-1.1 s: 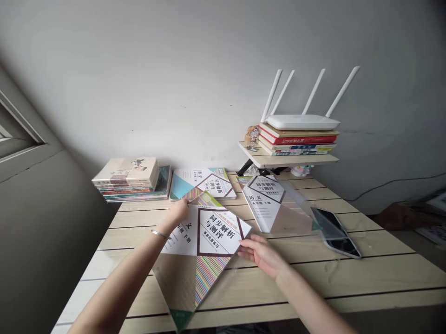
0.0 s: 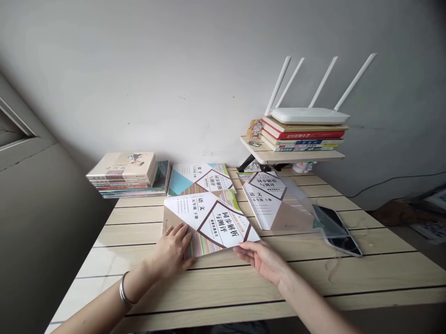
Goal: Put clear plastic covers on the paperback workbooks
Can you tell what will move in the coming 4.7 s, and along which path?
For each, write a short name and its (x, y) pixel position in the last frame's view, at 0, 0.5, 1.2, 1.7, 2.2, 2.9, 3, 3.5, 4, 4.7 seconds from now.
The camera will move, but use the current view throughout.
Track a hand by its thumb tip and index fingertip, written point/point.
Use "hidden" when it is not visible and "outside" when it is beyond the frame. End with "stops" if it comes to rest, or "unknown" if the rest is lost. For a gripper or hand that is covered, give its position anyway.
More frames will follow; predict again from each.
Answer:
left hand: (191, 259)/(193, 234) (187, 260)/(196, 237) (189, 249)/(194, 239) (192, 242)/(192, 245) (188, 234)/(180, 241) (167, 226)/(159, 206) (168, 218)/(161, 198) (196, 198)/(198, 186) (196, 196)/(196, 197) (185, 186)/(183, 190)
right hand: (239, 244)/(238, 240) (249, 248)/(239, 237) (242, 237)/(230, 234) (242, 234)/(228, 232) unknown

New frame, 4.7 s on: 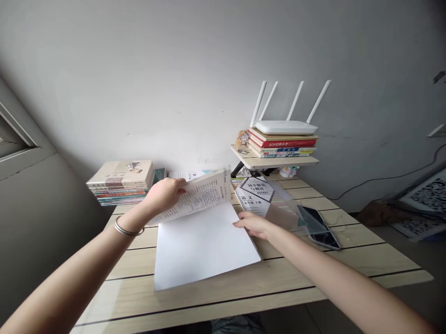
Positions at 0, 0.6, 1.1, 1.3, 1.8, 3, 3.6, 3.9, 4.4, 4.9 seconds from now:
white and brown Chinese workbook: (201, 227) (202, 236) (203, 240) (201, 237) (203, 236) (206, 239) (209, 252) (210, 259) stops
clear plastic book cover: (201, 234) (203, 227) (202, 227) (200, 223) (200, 217) (202, 215) (205, 227) (204, 229) (201, 213) (198, 207)
left hand: (182, 190)/(181, 194) (172, 288)/(182, 278) unknown
right hand: (233, 224)/(235, 221) (182, 185)/(180, 189) (165, 209)/(164, 215) (177, 203)/(172, 198) (221, 199)/(226, 195) (228, 186)/(231, 184) (239, 210)/(246, 221) (237, 219)/(245, 229) (232, 213)/(239, 223) (229, 213)/(235, 220)

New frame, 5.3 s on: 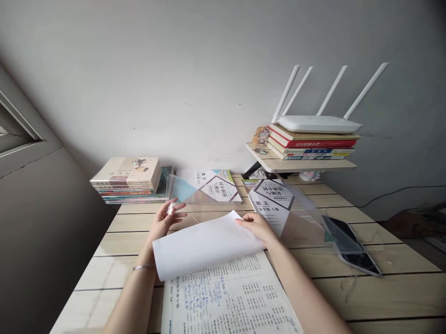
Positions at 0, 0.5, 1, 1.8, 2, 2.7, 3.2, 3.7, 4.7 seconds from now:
white and brown Chinese workbook: (217, 267) (217, 264) (214, 288) (217, 272) (217, 268) (217, 263) (218, 260) stops
clear plastic book cover: (208, 211) (205, 209) (209, 221) (209, 209) (209, 206) (210, 203) (210, 205) (209, 201) (214, 203)
left hand: (175, 208)/(176, 199) (176, 214)/(173, 199) (178, 214)/(171, 207) (174, 207)/(175, 202) (176, 209)/(177, 203) (179, 215)/(174, 198) (178, 214)/(173, 197) (178, 213)/(172, 197) (180, 211)/(174, 207)
right hand: (236, 220)/(244, 224) (240, 216)/(246, 221) (193, 285)/(182, 252) (212, 216)/(215, 225) (211, 212)/(214, 221) (241, 213)/(247, 215) (245, 213)/(248, 215) (243, 210)/(249, 212) (247, 211)/(252, 214)

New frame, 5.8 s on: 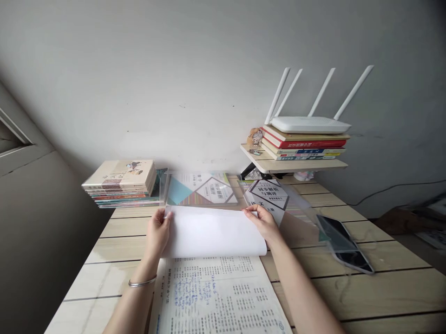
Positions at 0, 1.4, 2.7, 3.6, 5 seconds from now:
left hand: (173, 211)/(171, 214) (172, 213)/(169, 211) (172, 220)/(166, 218) stops
right hand: (246, 210)/(249, 213) (244, 214)/(249, 218) (246, 213)/(250, 208) (246, 212)/(247, 207) (249, 214)/(254, 221)

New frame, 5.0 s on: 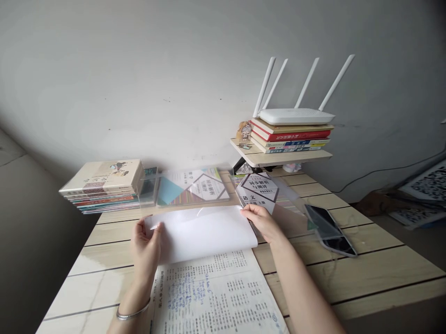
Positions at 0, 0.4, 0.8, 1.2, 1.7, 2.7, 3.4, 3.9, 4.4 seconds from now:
left hand: (161, 222)/(152, 218) (160, 223)/(151, 216) (160, 222)/(152, 218) (159, 221)/(152, 218) (158, 222)/(155, 219) (158, 223)/(156, 219) (152, 233)/(146, 241) (152, 236)/(150, 247) (152, 235)/(155, 247)

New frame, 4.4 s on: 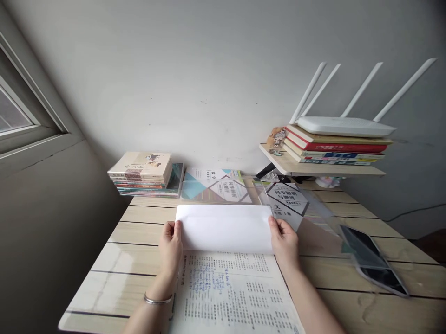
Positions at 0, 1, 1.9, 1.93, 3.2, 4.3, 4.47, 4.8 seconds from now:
white and brown Chinese workbook: (227, 260) (227, 257) (227, 256) (227, 257) (219, 234) (222, 237) stops
clear plastic book cover: (222, 206) (219, 201) (222, 201) (222, 201) (217, 192) (222, 193) (221, 193) (218, 189)
left hand: (179, 220)/(180, 232) (179, 218)/(178, 232) (181, 220)/(180, 230) (181, 220)/(180, 229) (178, 194)/(177, 202) (182, 204)/(181, 212) stops
right hand: (270, 218)/(270, 228) (266, 219)/(268, 229) (271, 220)/(270, 226) (271, 220)/(270, 226) (259, 204)/(259, 213) stops

